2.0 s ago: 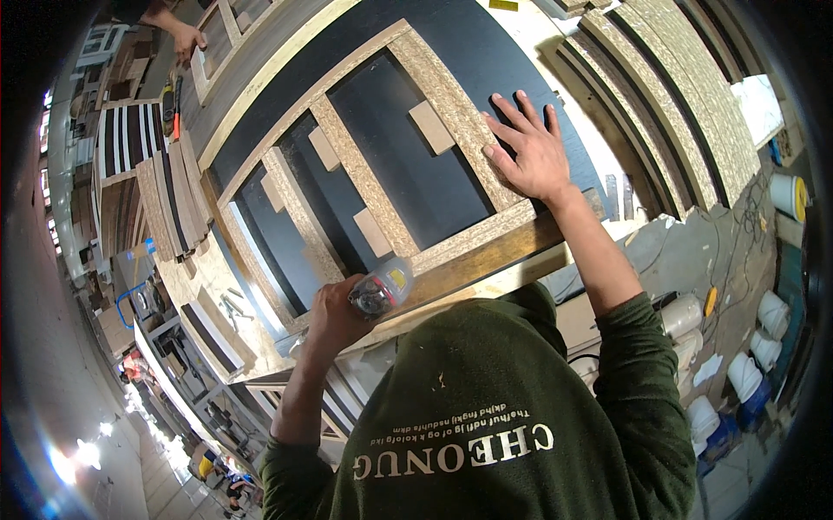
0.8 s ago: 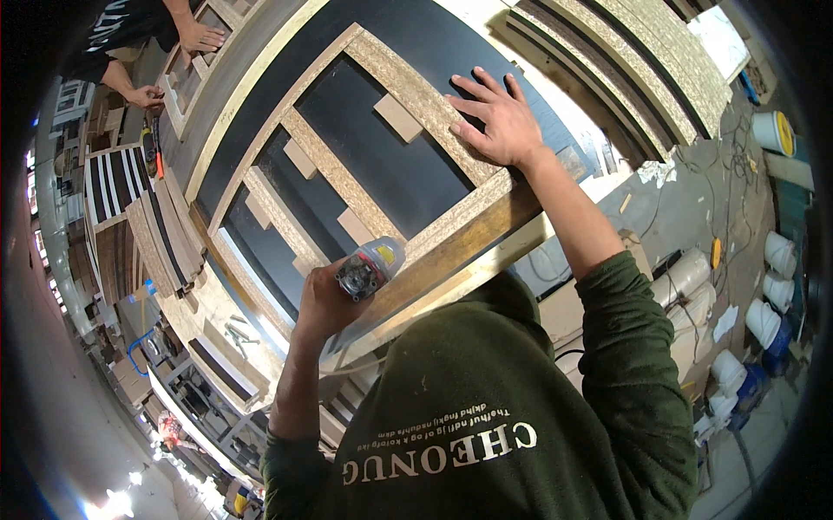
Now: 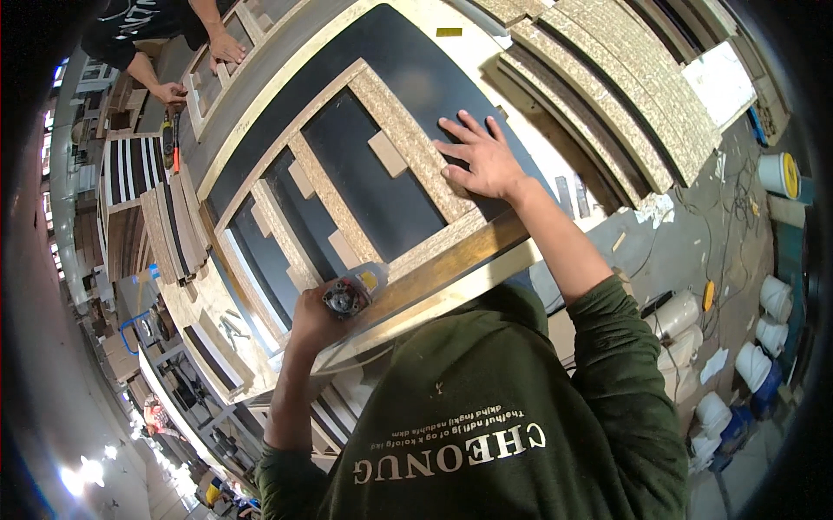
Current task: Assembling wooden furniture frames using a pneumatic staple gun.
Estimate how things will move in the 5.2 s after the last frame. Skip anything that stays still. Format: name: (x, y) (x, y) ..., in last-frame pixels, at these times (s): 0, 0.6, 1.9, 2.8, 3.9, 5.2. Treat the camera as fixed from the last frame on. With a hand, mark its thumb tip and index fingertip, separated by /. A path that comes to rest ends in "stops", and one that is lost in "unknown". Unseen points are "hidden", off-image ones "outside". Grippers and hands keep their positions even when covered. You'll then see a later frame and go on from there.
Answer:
grey pneumatic staple gun: (355, 291) (423, 252) (367, 226) (278, 357) (284, 353) (273, 364)
left hand: (362, 310)/(352, 286) (428, 275)/(412, 244) (333, 297)/(307, 262) (309, 387)/(317, 383) (303, 382)/(312, 373) (298, 410)/(307, 403)
right hand: (447, 172)/(439, 145) (447, 181)/(436, 145) (388, 275)/(375, 246) (276, 369)/(283, 370) (275, 357)/(281, 359) (265, 365)/(269, 365)

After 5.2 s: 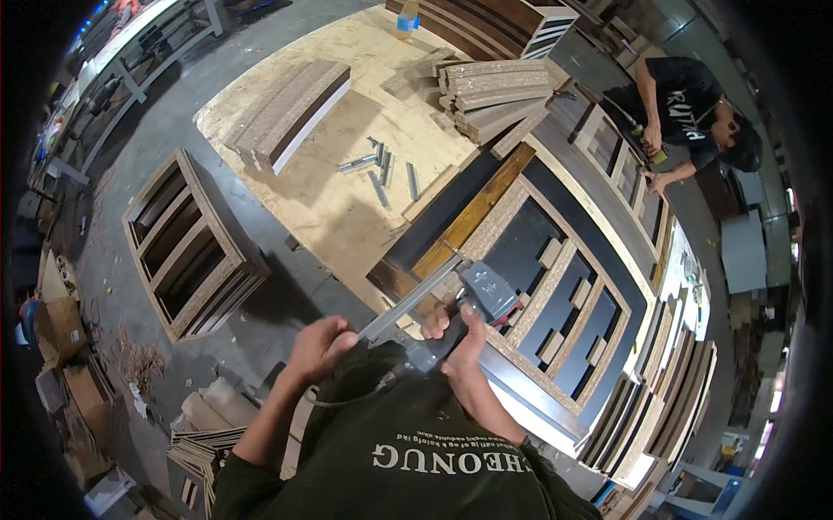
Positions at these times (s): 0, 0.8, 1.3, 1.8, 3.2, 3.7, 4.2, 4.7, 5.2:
grey pneumatic staple gun: (456, 309) (476, 331) (503, 323) (517, 323) (509, 356) (513, 357) (498, 354) (508, 364) (489, 360)
short strip of staples: hidden hidden (453, 256) (505, 311) hidden hidden hidden hidden hidden
long strip of staples: (355, 164) (355, 164) (355, 164) (355, 164) (355, 164) (363, 169) (349, 145) hidden hidden
left hand: (353, 336)/(345, 332) (378, 208)/(381, 200) (442, 263)/(447, 256) (486, 327)/(505, 310) (355, 171)/(353, 166) (343, 175)/(346, 167) (335, 143)/(333, 139) (351, 186)/(348, 181) (492, 316)/(504, 297)
right hand: (467, 308)/(446, 300) (523, 321)/(487, 328) (559, 342)/(514, 313) (549, 347)/(509, 329) (551, 375)/(523, 355) (552, 374)/(520, 347) (542, 362)/(514, 340) (554, 372)/(523, 348) (537, 374)/(504, 331)

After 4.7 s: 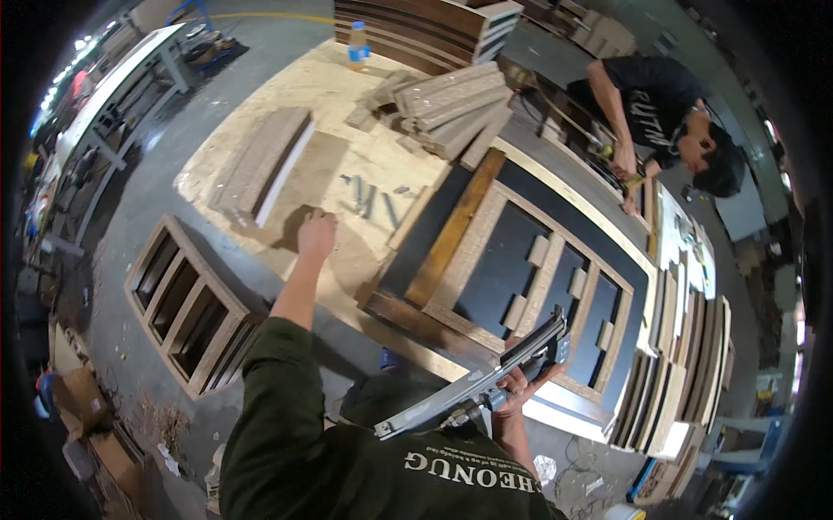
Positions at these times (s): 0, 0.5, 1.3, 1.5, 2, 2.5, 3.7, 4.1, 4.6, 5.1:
grey pneumatic staple gun: (513, 367) (494, 365) (480, 358) (478, 358) (485, 355) (496, 358) (485, 358) (486, 348) (470, 321) (472, 315)
left hand: (333, 223)/(329, 219) (482, 325)/(491, 305) (515, 343)/(534, 331) (511, 343)/(533, 337) (509, 354)/(520, 351) (482, 385)/(495, 375) (376, 369)/(406, 342) (393, 344)/(425, 332) (362, 306)/(412, 303) (324, 329)/(371, 326)
right hand: (561, 365)/(524, 349) (545, 369)/(503, 335) (519, 354)/(467, 343) (511, 354)/(467, 331) (518, 362)/(480, 342) (530, 368)/(482, 354) (529, 366)/(489, 354) (515, 350)/(474, 351) (461, 330)/(453, 333) (471, 320)/(462, 332)

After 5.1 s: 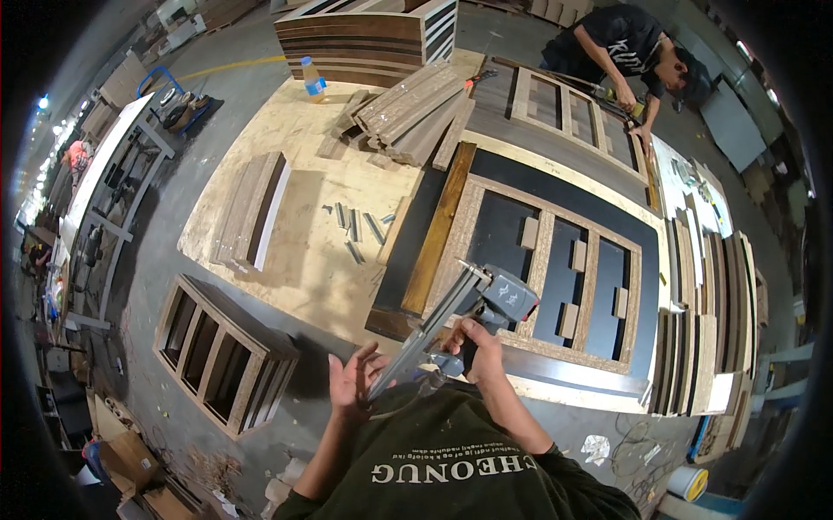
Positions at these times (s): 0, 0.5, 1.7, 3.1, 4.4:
grey pneumatic staple gun: (466, 316) (439, 338) (589, 374) (610, 368) (611, 356)
left hand: (330, 354)/(376, 344) (371, 337)/(386, 323) (589, 388)/(584, 379) (611, 382)/(609, 366) (612, 368)/(608, 356)
right hand: (465, 321)/(460, 334) (424, 354)/(424, 344) (614, 381)/(628, 351) unknown

